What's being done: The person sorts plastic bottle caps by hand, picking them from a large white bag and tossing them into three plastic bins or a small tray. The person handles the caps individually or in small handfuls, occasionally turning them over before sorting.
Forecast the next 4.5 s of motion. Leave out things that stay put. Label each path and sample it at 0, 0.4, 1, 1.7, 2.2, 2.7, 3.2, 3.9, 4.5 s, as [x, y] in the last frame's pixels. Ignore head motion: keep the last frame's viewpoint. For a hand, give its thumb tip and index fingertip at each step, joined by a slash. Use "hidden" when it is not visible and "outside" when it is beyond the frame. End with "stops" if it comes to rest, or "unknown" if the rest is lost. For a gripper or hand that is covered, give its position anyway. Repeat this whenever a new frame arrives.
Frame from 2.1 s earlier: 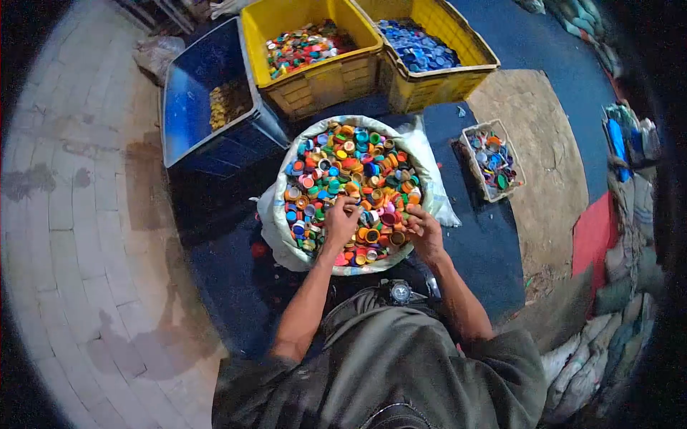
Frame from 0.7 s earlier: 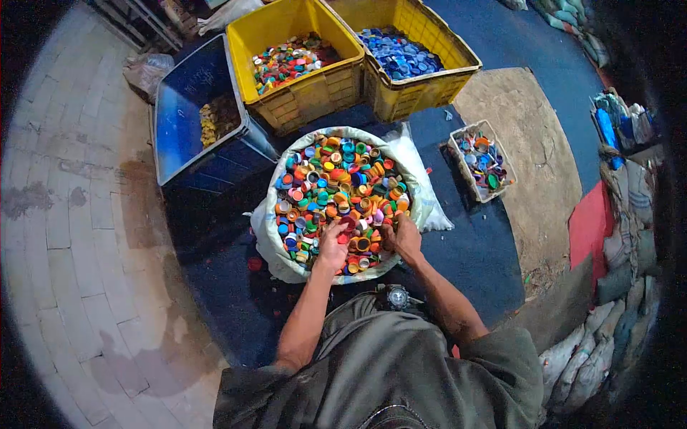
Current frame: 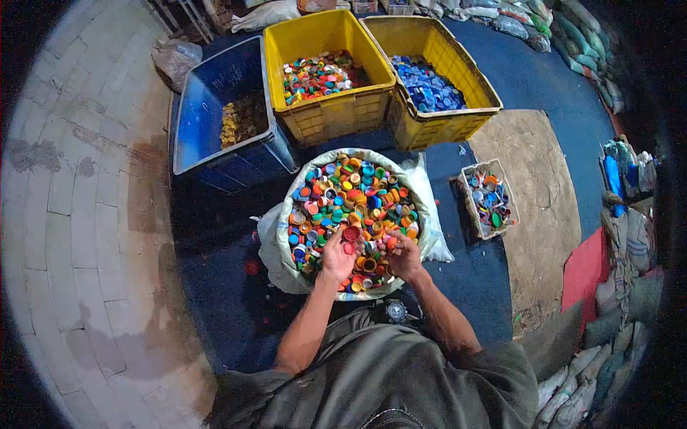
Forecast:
handful of red bottle caps: [350, 238] [325, 119] hidden hidden hidden hidden hidden hidden hidden
orange-red bottle cap: [391, 243] [359, 115] hidden hidden hidden hidden hidden hidden hidden
handful of blue bottle caps: hidden hidden hidden hidden [310, 236] [303, 261] hidden hidden [298, 204]
left hand: [339, 229]/[354, 228] [289, 113]/[327, 110] [314, 208]/[307, 204] [328, 225]/[316, 206] [307, 229]/[311, 225] [295, 249]/[302, 249] [302, 208]/[304, 203] [324, 174]/[314, 169] [299, 202]/[303, 195]
right hand: [397, 242]/[388, 232] [385, 127]/[377, 124] [396, 214]/[395, 213] [390, 239]/[390, 234] [364, 220]/[369, 210] [335, 205]/[339, 183] [357, 199]/[359, 189] [407, 211]/[396, 210] [344, 175]/[345, 168]

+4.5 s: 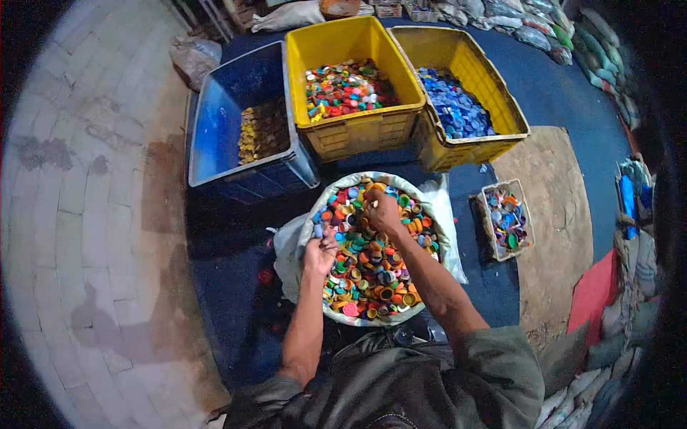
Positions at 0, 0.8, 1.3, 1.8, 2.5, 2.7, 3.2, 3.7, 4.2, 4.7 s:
handful of blue bottle caps: [320, 232] hidden hidden [317, 257] [330, 263] [325, 262] [351, 284] [393, 254] hidden hidden
handful of blue bottle caps: hidden hidden [386, 231] [396, 252] [410, 277] [410, 282] [409, 283] [425, 270] hidden hidden
left hand: [321, 230]/[326, 223] [337, 247]/[329, 239] [342, 240]/[338, 228] [315, 246]/[317, 246] [332, 264]/[326, 255] [330, 262]/[326, 259] [351, 272]/[358, 268] [385, 239]/[397, 241] [426, 130]/[422, 129] [400, 247]/[396, 232]
right hand: [368, 203]/[369, 195] [360, 201]/[362, 190] [391, 231]/[387, 223] [402, 250]/[395, 241] [418, 272]/[409, 267] [418, 278]/[410, 273] [417, 280]/[407, 272] [434, 271]/[426, 260] [493, 182]/[488, 167] [443, 271]/[445, 261]

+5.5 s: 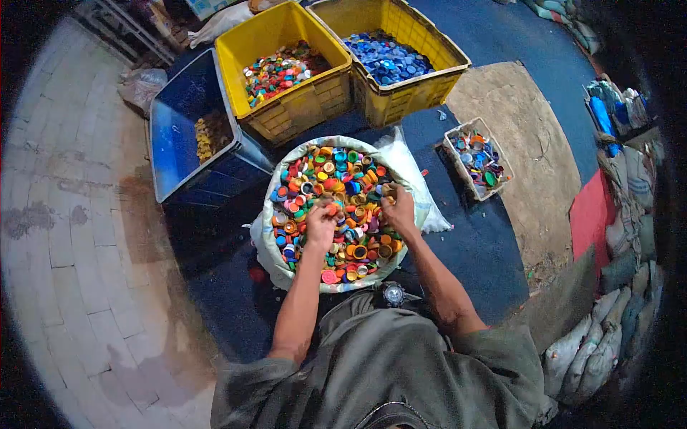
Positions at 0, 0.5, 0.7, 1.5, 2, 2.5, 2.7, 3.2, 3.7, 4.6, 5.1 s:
handful of orange-red bottle caps: [332, 209] hidden hidden hidden [354, 207] [344, 215] [341, 220] [334, 225] [331, 224] [323, 224] [303, 181]
orange-red bottle cap: hidden hidden hidden hidden hidden hidden hidden hidden hidden [350, 214] [337, 177]
left hand: [327, 206]/[329, 202] [324, 220]/[322, 225] [336, 221]/[331, 222] [348, 211]/[348, 196] [349, 210]/[346, 205] [336, 215]/[338, 212] [332, 216]/[338, 217] [326, 216]/[329, 223] [324, 217]/[328, 220] [314, 217]/[325, 215] [278, 172]/[294, 167]
right hand: [384, 199]/[389, 185] [364, 193]/[380, 176] [364, 191]/[381, 176] [398, 216]/[392, 209] [368, 217]/[368, 200] [342, 225]/[342, 207] [343, 230]/[346, 211] [338, 236]/[339, 216] [332, 235]/[336, 216] [345, 219]/[345, 205] [345, 167]/[335, 168]

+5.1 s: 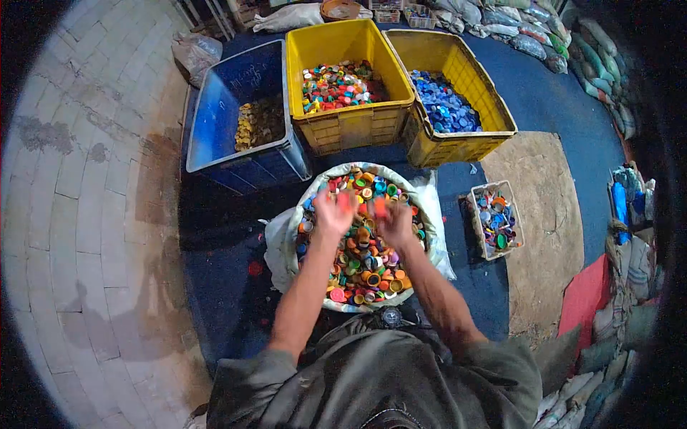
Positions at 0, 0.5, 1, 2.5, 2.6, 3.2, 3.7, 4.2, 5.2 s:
handful of gold bottle caps: hidden hidden hidden hidden hidden [403, 258] [388, 269] [381, 273] [386, 255]
left hand: [324, 184]/[340, 185] [327, 158]/[326, 157] [357, 225]/[346, 211] [327, 261]/[323, 263] [334, 263]/[326, 264] [334, 265]/[344, 254] [340, 263]/[343, 250] [346, 260]/[344, 245] [345, 260]/[346, 257]
right hand: [390, 200]/[380, 199] [416, 161]/[404, 160] [409, 255]/[409, 250] [367, 228]/[378, 214] [370, 227]/[379, 212] [405, 255]/[400, 252] [389, 270]/[385, 261] [381, 273]/[379, 266] [365, 274]/[368, 256]

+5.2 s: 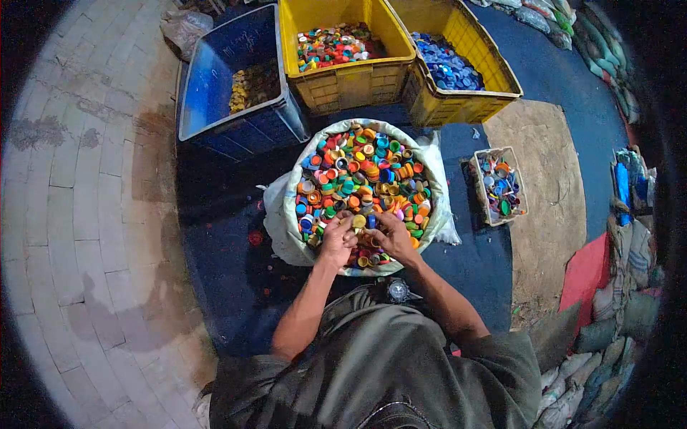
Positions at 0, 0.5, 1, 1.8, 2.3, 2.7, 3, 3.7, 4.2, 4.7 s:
handful of gold bottle caps: [357, 223] [335, 235] [339, 233] [302, 192] hidden hidden hidden hidden hidden hidden
handful of gold bottle caps: [391, 213] [394, 204] [389, 203] [344, 188] hidden hidden hidden hidden hidden hidden
left hand: [348, 218]/[348, 215] [331, 217]/[337, 214] [333, 218]/[340, 215] [287, 180]/[298, 176] [255, 151]/[268, 151] [333, 215]/[324, 209] [343, 214]/[332, 201] [339, 207]/[333, 201] [332, 224]/[336, 231] [355, 223]/[358, 227]
right hand: [370, 233]/[372, 213] [392, 205]/[396, 187] [385, 204]/[390, 189] [354, 181]/[344, 184] [344, 131]/[339, 127] [406, 212]/[404, 204] [412, 217]/[410, 216] [396, 248]/[400, 233] [374, 247]/[382, 229] [364, 242]/[370, 225]

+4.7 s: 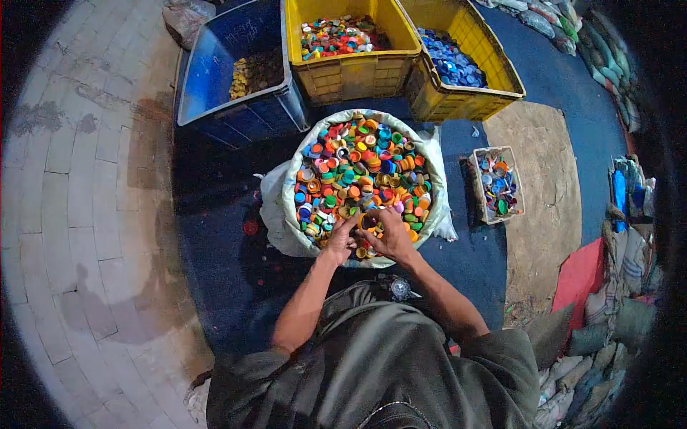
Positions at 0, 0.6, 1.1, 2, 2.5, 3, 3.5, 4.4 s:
black bottle cap: hidden hidden hidden [343, 151] [368, 197] [368, 216] [406, 226] [422, 231]
left hand: [355, 212]/[359, 217] [356, 208]/[361, 217] [372, 212]/[366, 206] [342, 150]/[338, 142] [366, 195]/[366, 194] [358, 213]/[359, 215] [358, 196]/[350, 185] [375, 184]/[374, 168]
right hand: [365, 232]/[371, 214] [361, 229]/[369, 216] [388, 198]/[381, 206] [413, 199]/[410, 207] [378, 212]/[388, 191] [364, 225]/[369, 212] [407, 216]/[402, 210] [427, 220]/[420, 215]

